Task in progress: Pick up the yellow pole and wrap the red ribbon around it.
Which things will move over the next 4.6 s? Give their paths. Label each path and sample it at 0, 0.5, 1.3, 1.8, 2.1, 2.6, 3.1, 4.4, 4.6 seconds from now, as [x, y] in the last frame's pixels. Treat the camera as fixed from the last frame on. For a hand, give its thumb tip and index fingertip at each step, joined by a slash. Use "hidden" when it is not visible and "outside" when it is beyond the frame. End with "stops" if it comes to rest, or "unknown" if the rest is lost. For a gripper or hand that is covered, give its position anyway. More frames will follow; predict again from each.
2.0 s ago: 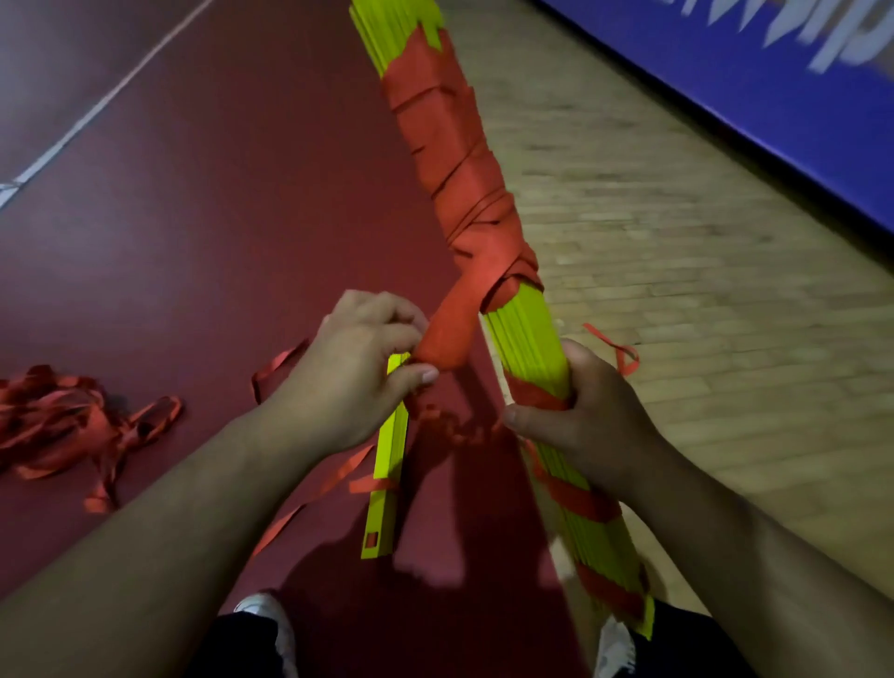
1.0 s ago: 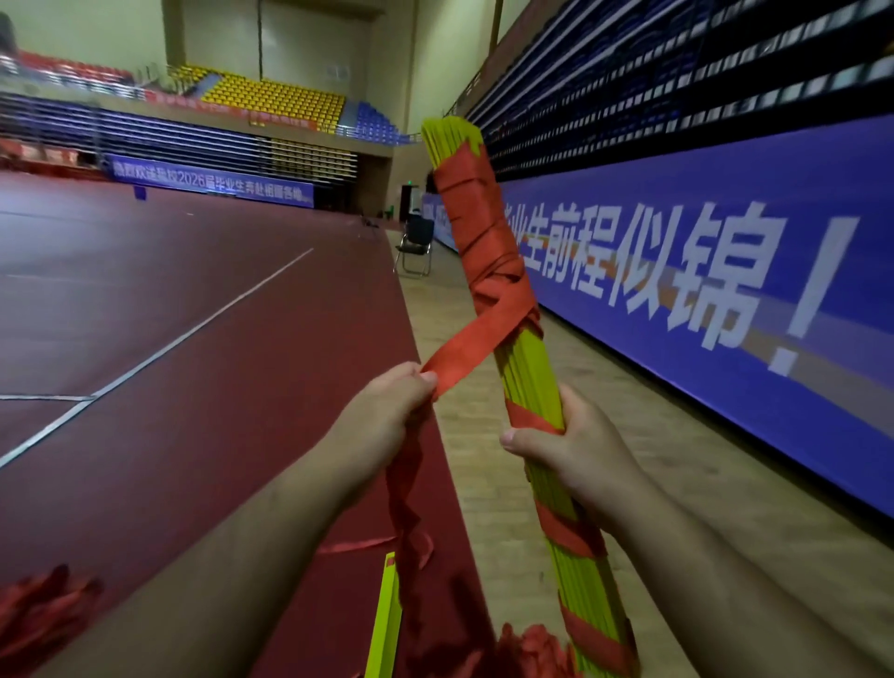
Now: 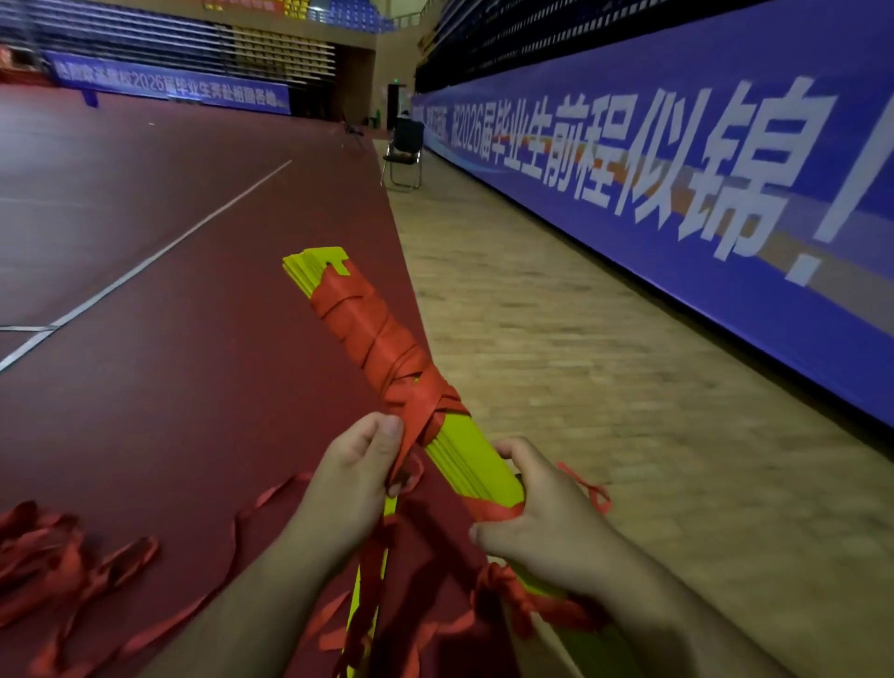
yellow slat bundle wrapped in red ribbon: [458, 445] [436, 486] [413, 474] [414, 491] [430, 492] [434, 469] [426, 481] [414, 483] [424, 476]
long red ribbon: [408, 426] [405, 467] [392, 458] [382, 480] [393, 468] [405, 459] [396, 467] [398, 474] [402, 475]
left hand: [399, 409]/[404, 458] [405, 453]/[403, 484] [400, 459]/[407, 477] [394, 480]/[396, 496] [397, 477]/[420, 493] [414, 473]/[417, 474] [396, 471]/[400, 499] [404, 457]/[391, 496] [409, 476]/[405, 496]
right hand: [472, 532]/[476, 463] [452, 566]/[450, 512] [433, 554]/[435, 523] [451, 561]/[440, 552] [450, 566]/[450, 566] [457, 539]/[478, 510] [458, 562]/[471, 542] [444, 570]/[455, 520] [460, 564]/[468, 527]

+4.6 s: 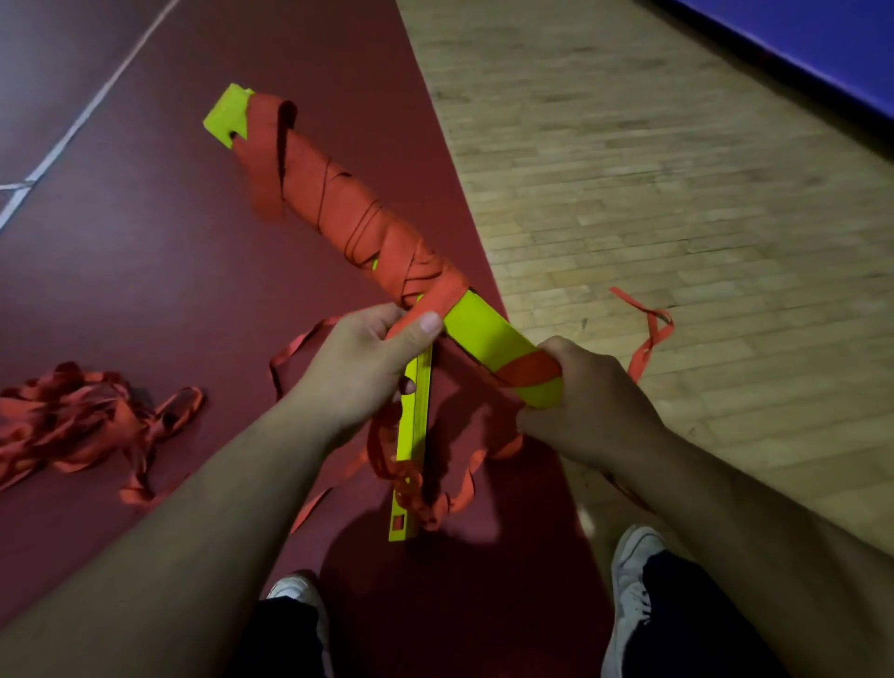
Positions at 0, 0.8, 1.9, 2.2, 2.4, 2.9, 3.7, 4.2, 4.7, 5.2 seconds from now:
yellow slat bundle wrapped in red ribbon: [458, 308] [442, 329] [450, 330] [452, 327] [449, 325] [445, 326] [458, 317] [455, 326] [449, 325] [436, 329]
long red ribbon: [426, 308] [406, 312] [421, 322] [408, 323] [414, 314] [417, 319] [428, 314] [422, 313] [412, 308] [401, 309]
left hand: [436, 309]/[433, 336] [413, 290]/[462, 304] [419, 312]/[429, 361] [372, 283]/[412, 354] [404, 295]/[439, 345] [418, 314]/[433, 337] [434, 316]/[438, 319] [424, 309]/[446, 337] [406, 313]/[435, 323] [406, 300]/[408, 339]
right hand: [515, 413]/[523, 368] [507, 468]/[490, 448] [496, 393]/[527, 404] [495, 384]/[507, 405] [493, 380]/[502, 403] [487, 405]/[489, 425] [517, 432]/[503, 411] [483, 436]/[455, 436] [502, 435]/[460, 442] [486, 420]/[471, 433]

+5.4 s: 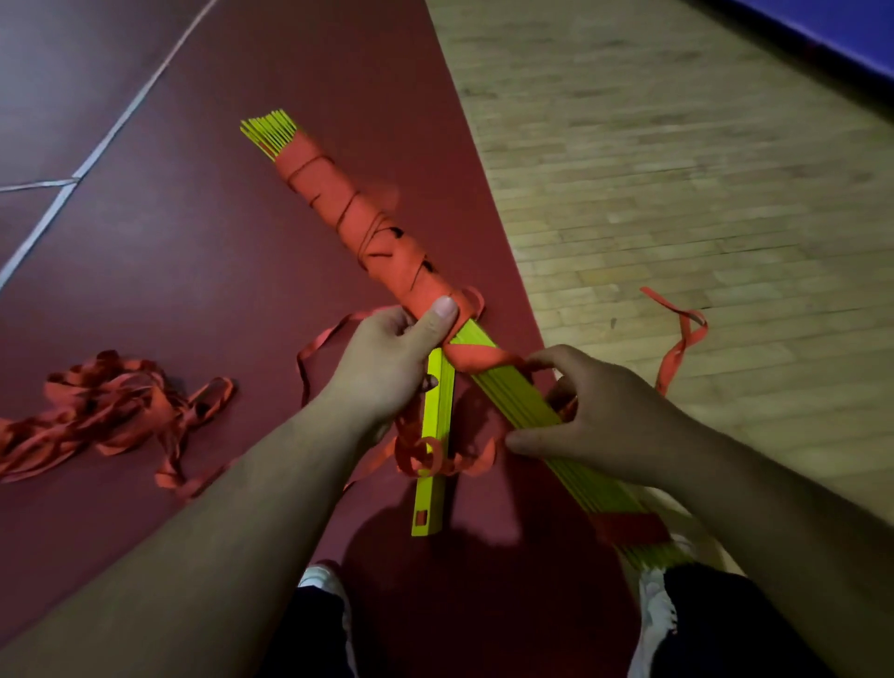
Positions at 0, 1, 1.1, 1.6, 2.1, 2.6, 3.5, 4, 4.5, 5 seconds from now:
yellow slat bundle wrapped in red ribbon: [461, 333] [469, 305] [465, 299] [462, 323] [495, 316] [486, 316] [484, 331] [465, 315] [500, 304] [481, 304]
long red ribbon: [440, 308] [446, 298] [442, 291] [439, 303] [474, 312] [458, 316] [457, 317] [451, 305] [462, 311] [453, 301]
left hand: [452, 294]/[446, 341] [444, 295]/[451, 323] [449, 285]/[449, 315] [437, 301]/[450, 333] [480, 323]/[481, 346] [451, 324]/[453, 350] [457, 319]/[465, 345] [468, 305]/[451, 355] [445, 295]/[454, 337] [470, 308]/[488, 359]
right hand: [499, 440]/[514, 368] [544, 455]/[516, 430] [548, 454]/[510, 429] [483, 438]/[506, 376] [538, 422]/[562, 391] [527, 419]/[546, 397] [544, 478]/[513, 460] [496, 420]/[527, 370] [519, 426]/[525, 401] [538, 440]/[515, 426]

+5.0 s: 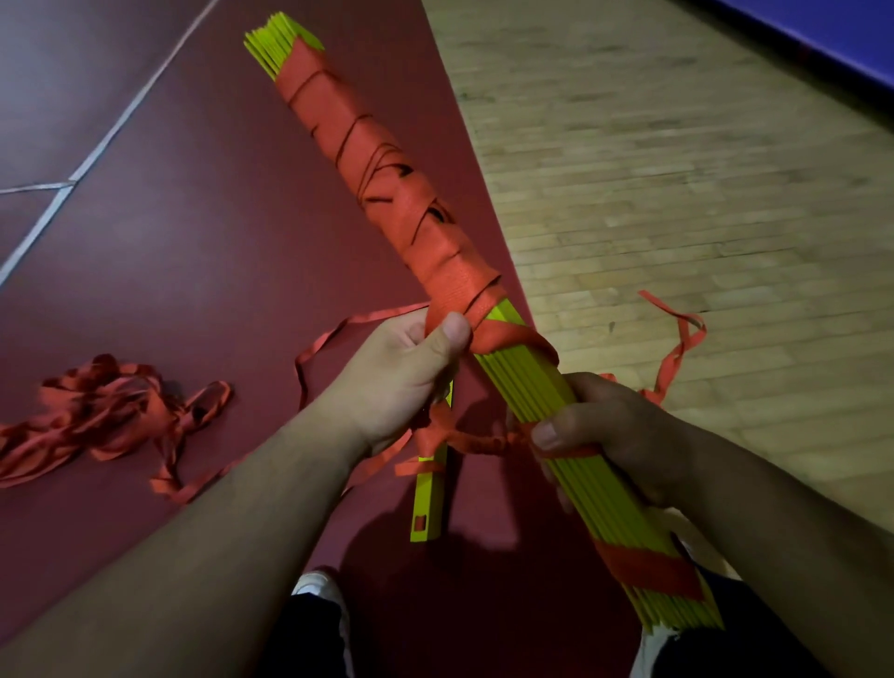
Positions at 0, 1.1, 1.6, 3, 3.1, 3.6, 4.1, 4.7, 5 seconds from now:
yellow slat bundle wrapped in red ribbon: [482, 310] [469, 309] [472, 277] [471, 310] [468, 314] [456, 311] [429, 352] [421, 308] [411, 306]
long red ribbon: [454, 308] [452, 312] [454, 311] [442, 306] [439, 318] [463, 335] [452, 385] [485, 370] [500, 369]
left hand: [471, 314]/[488, 365] [457, 320]/[472, 358] [446, 335]/[470, 351] [435, 290]/[457, 339] [422, 295]/[500, 311] [478, 305]/[470, 314] [405, 284]/[454, 258] [449, 301]/[451, 279] [431, 283]/[454, 300]
right hand: [540, 448]/[516, 433] [519, 400]/[529, 404] [521, 381]/[542, 362] [534, 353]/[490, 431] [531, 362]/[488, 449] [469, 427]/[499, 366] [476, 471]/[491, 459] [486, 388]/[502, 384] [500, 388]/[496, 374]

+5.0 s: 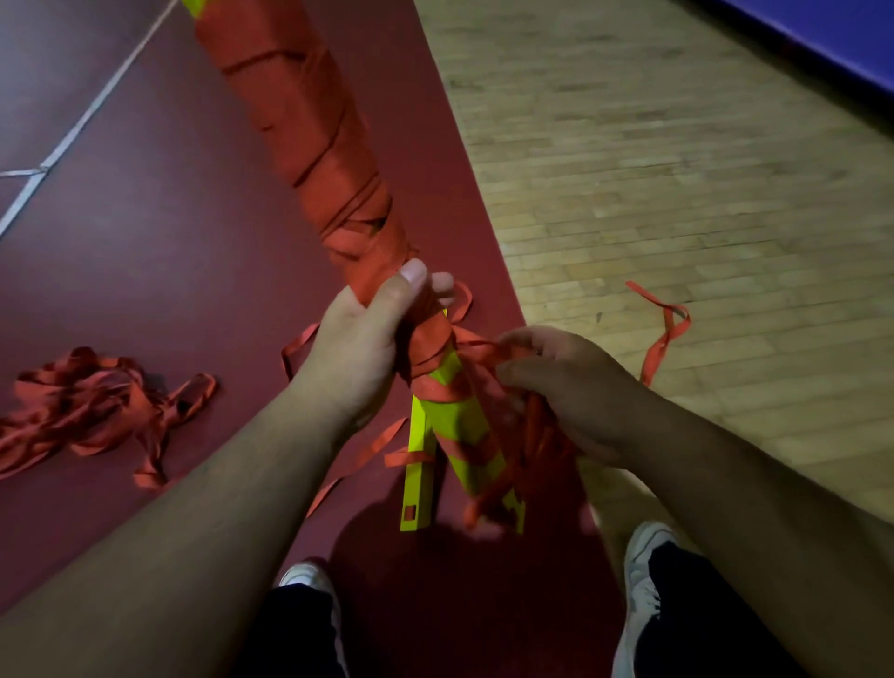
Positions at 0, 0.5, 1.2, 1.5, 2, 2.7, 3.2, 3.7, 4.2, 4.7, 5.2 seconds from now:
yellow slat bundle wrapped in red ribbon: [398, 294] [404, 315] [396, 325] [397, 326] [377, 318] [381, 320] [385, 328] [385, 358] [386, 340] [379, 328] [352, 319]
long red ribbon: [489, 356] [488, 400] [490, 370] [511, 384] [502, 396] [507, 402] [501, 393] [500, 395] [498, 381] [498, 410] [479, 435]
left hand: [419, 270]/[442, 287] [425, 277]/[426, 273] [432, 293]/[418, 270] [437, 295]/[422, 273] [418, 277]/[394, 267] [399, 289]/[385, 280] [431, 294]/[382, 287] [415, 296]/[386, 296] [409, 294]/[397, 271] [419, 304]/[396, 286] [389, 291]/[358, 277]
right hand: [489, 376]/[485, 362] [502, 422]/[494, 431] [508, 365]/[514, 388] [530, 399]/[547, 391] [518, 425]/[545, 426] [546, 428]/[538, 421] [534, 400]/[525, 400] [537, 409]/[520, 396] [540, 416]/[511, 387] [540, 429]/[529, 416] [536, 458]/[539, 446]

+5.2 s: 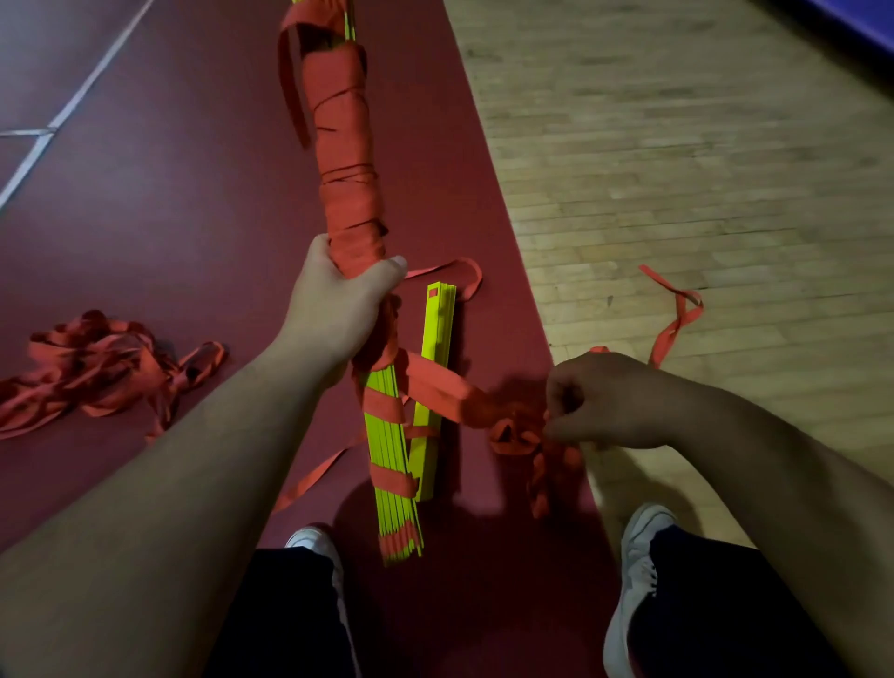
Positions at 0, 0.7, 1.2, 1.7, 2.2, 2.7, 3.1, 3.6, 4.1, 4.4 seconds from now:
yellow slat bundle wrapped in red ribbon: [366, 287] [383, 293] [335, 304] [333, 306] [372, 309] outside hidden hidden hidden outside
long red ribbon: [489, 408] [476, 479] [434, 410] [467, 385] [504, 382] outside [542, 38] hidden [507, 109] [360, 251]
left hand: [404, 259]/[372, 244] [418, 288]/[428, 259] [387, 280]/[359, 254] [375, 290]/[342, 250] [424, 292]/[383, 262] unknown
right hand: [545, 433]/[549, 421] [415, 471]/[378, 422] [442, 438]/[461, 436] [480, 400]/[496, 403] [531, 405]/[550, 413] outside [596, 106]/[648, 140] unknown

